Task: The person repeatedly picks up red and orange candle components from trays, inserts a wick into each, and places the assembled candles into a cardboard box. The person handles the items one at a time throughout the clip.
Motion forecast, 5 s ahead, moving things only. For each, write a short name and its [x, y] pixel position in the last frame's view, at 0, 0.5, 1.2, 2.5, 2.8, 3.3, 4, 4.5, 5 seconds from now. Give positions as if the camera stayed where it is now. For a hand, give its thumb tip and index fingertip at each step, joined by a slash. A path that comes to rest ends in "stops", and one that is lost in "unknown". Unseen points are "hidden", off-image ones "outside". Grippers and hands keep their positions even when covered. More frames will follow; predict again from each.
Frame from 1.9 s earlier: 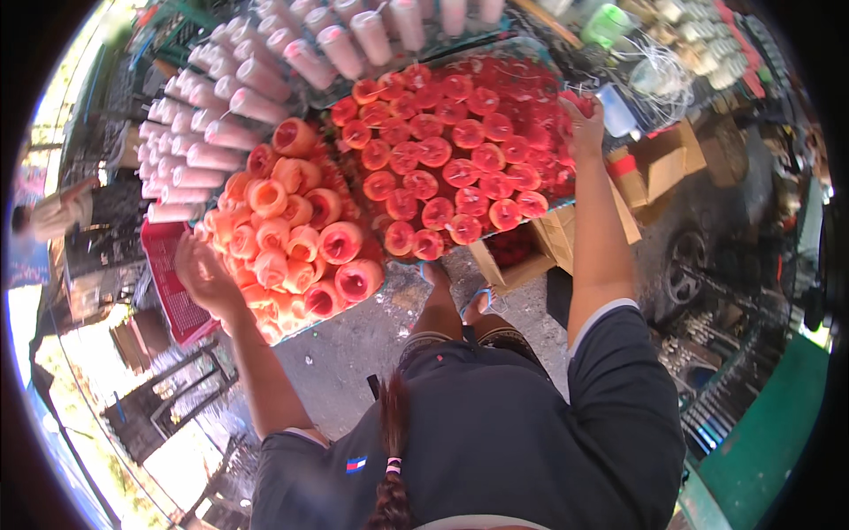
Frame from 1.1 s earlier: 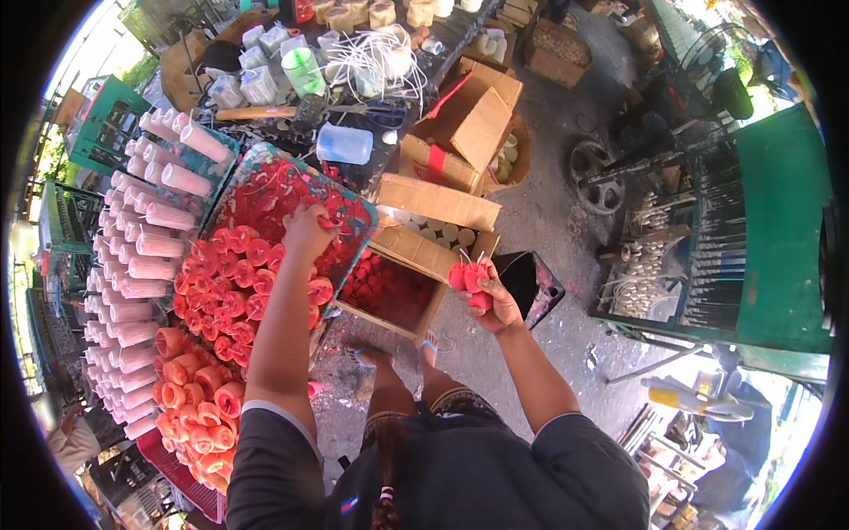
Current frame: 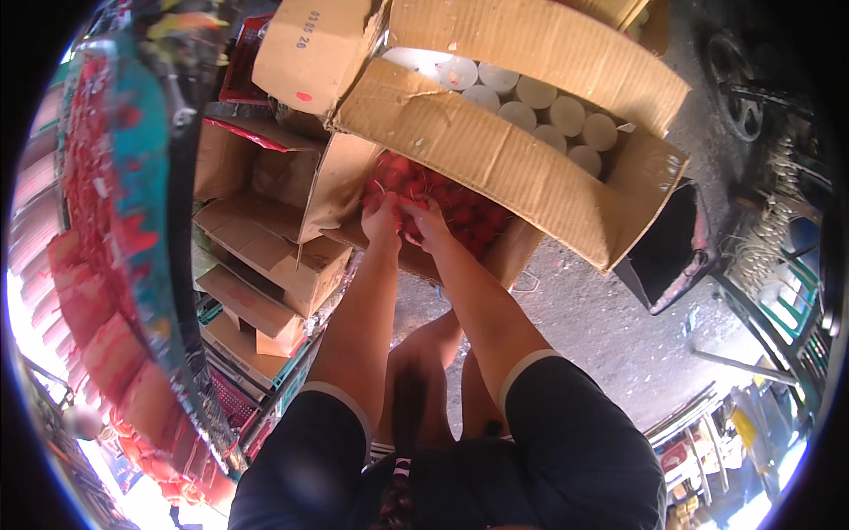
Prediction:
orange rubber candle mold: [151, 414] [151, 414] [151, 414] [65, 347] hidden hidden [88, 456] [88, 451] [62, 418]
left hand: [390, 194]/[383, 193] [366, 234]/[364, 232] [214, 495]/[217, 479] [114, 432]/[123, 410] [71, 428]/[77, 384] unknown
right hand: [399, 204]/[413, 197] [405, 243]/[411, 232] [311, 320]/[235, 223] [73, 292]/[113, 251] [73, 437]/[46, 367] unknown

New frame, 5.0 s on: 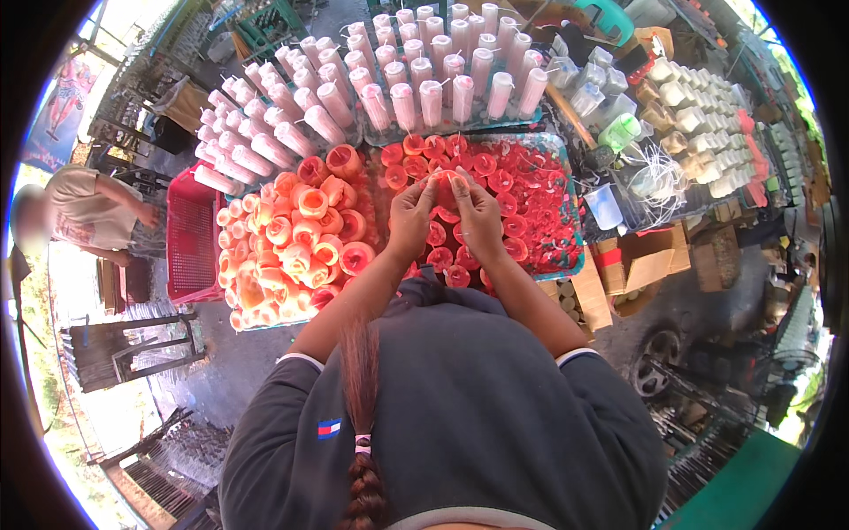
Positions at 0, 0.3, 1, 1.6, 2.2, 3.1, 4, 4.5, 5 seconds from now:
orange rubber candle mold: [446, 187] [436, 180] [450, 198] [444, 185] [435, 186] [274, 193] hidden hidden hidden
small red candle: hidden hidden [468, 207] [474, 198] [467, 202] [528, 176] hidden hidden hidden
left hand: [431, 182]/[442, 174] [414, 166]/[429, 164] [433, 179]/[456, 184] [436, 171]/[438, 170] [415, 165]/[425, 168] [249, 186]/[256, 182] [285, 187]/[276, 190] [322, 160]/[312, 161] [342, 145]/[324, 135]
right hand: [456, 183]/[453, 171] [456, 179]/[456, 166] [463, 183]/[447, 181] [472, 200]/[459, 187] [467, 202]/[457, 191] [522, 176]/[528, 170] [490, 183]/[481, 160] [488, 181]/[480, 158] [491, 183]/[483, 165]

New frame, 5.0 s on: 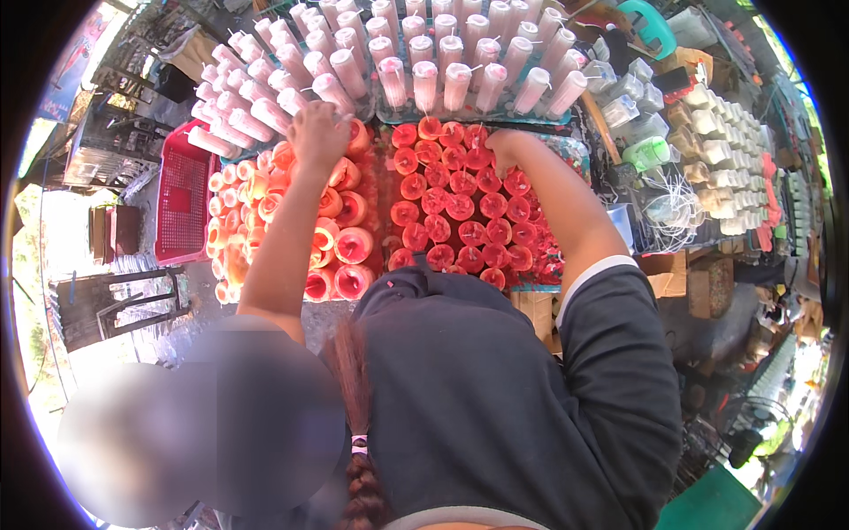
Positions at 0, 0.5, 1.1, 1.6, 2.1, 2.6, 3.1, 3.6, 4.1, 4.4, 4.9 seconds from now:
orange rubber candle mold: hidden [508, 155] [463, 168] [456, 177] [446, 172] [428, 180] [432, 175] [433, 184] [456, 181] [450, 175] [447, 179]
left hand: [351, 119]/[331, 106] [453, 247]/[447, 186] [470, 168]/[456, 152] [467, 182]/[447, 168] [445, 176]/[443, 165] [428, 179]/[431, 170] [428, 168]/[425, 156] [431, 172]/[430, 173] [468, 195]/[447, 174] [440, 159]/[446, 160] [433, 168]/[434, 178]
right hand: [505, 179]/[499, 158] [510, 155]/[503, 146] [485, 165]/[471, 149] [481, 153]/[448, 157] [459, 157]/[445, 160] [437, 182]/[426, 175] [457, 164]/[433, 160] [447, 170]/[426, 167] [472, 156]/[455, 161] [464, 169]/[447, 154] [455, 159]/[446, 164]

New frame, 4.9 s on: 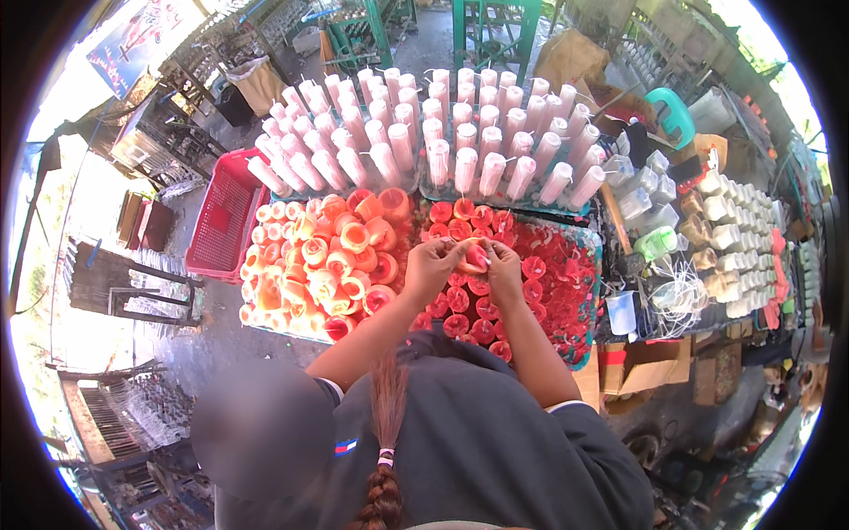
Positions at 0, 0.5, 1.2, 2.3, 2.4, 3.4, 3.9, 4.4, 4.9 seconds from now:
orange rubber candle mold: [474, 256] [459, 247] [460, 251] [377, 204] [357, 197] [325, 221] hidden hidden hidden
small red candle: hidden hidden [455, 275] [470, 285] [479, 289] hidden hidden hidden hidden
orange rubber candle mold: hidden hidden hidden hidden hidden [535, 266] [540, 262] [555, 265] [522, 265]
left hand: [464, 244]/[463, 253] [449, 229]/[458, 237] [443, 224]/[465, 238] [374, 197]/[383, 203] [348, 188]/[355, 193] [336, 222]/[319, 208] [335, 203]/[327, 202] [336, 194]/[328, 196] [385, 195]/[376, 193]
right hand: [483, 239]/[475, 243] [474, 241]/[480, 242] [477, 243]/[469, 247] [473, 285]/[472, 259] [481, 287]/[481, 265] [530, 268]/[538, 247] [527, 268]/[533, 257] [547, 264]/[556, 251] [514, 264]/[525, 247]

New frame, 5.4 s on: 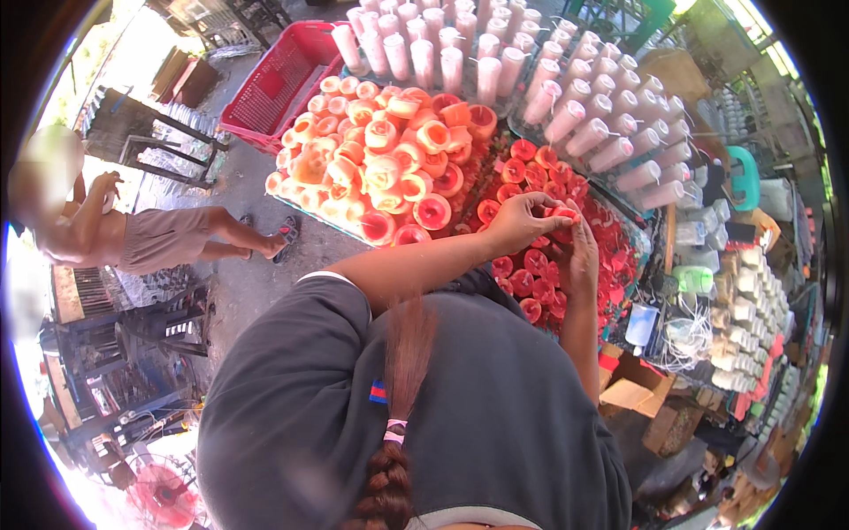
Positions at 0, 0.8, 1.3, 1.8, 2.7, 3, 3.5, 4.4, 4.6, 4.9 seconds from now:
orange rubber candle mold: [562, 219] [570, 218] [560, 212] [566, 210] [549, 203] [543, 226] [545, 210] [456, 107] [404, 114] hidden
small red candle: hidden hidden hidden hidden [551, 215] [537, 254] [553, 236] [614, 263] [616, 270] hidden
left hand: [564, 218]/[558, 209] [571, 220]/[570, 209] [557, 191]/[562, 199] [560, 204]/[563, 192] [536, 175]/[550, 187] [539, 196]/[551, 215] [560, 216]/[547, 208] [468, 100]/[456, 104] [424, 118]/[403, 114] [431, 132]/[416, 105]
right hand: [581, 219]/[569, 202] [590, 219]/[572, 203] [573, 218]/[573, 204] [582, 214]/[567, 196] [570, 210]/[559, 208] [561, 217]/[548, 216] [557, 231]/[539, 222] [597, 266]/[610, 264] [600, 278]/[617, 275] [573, 261]/[590, 248]

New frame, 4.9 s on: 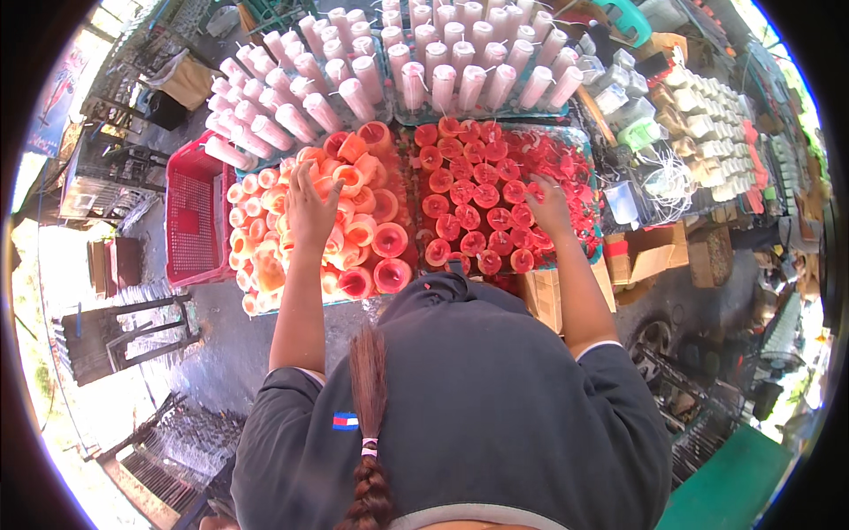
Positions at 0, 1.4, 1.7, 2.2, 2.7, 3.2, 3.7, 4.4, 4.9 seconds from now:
orange rubber candle mold: [516, 192] [537, 191] [541, 174] [510, 169] [497, 162] [506, 176] [497, 163] [495, 167] [484, 165]
left hand: [340, 179]/[313, 165] [364, 178]/[360, 170] [484, 180]/[473, 171] [511, 170]/[501, 157] [501, 162]/[490, 151] [516, 184]/[501, 161] [493, 157]/[492, 147] [480, 158]/[477, 155] [457, 149]/[469, 150]
right hand: [529, 194]/[536, 174] [539, 197]/[527, 186] [543, 178]/[541, 160] [530, 164]/[508, 158] [516, 151]/[493, 151] [517, 153]/[497, 157] [514, 160]/[495, 148] [513, 162]/[494, 159] [501, 170]/[495, 158]

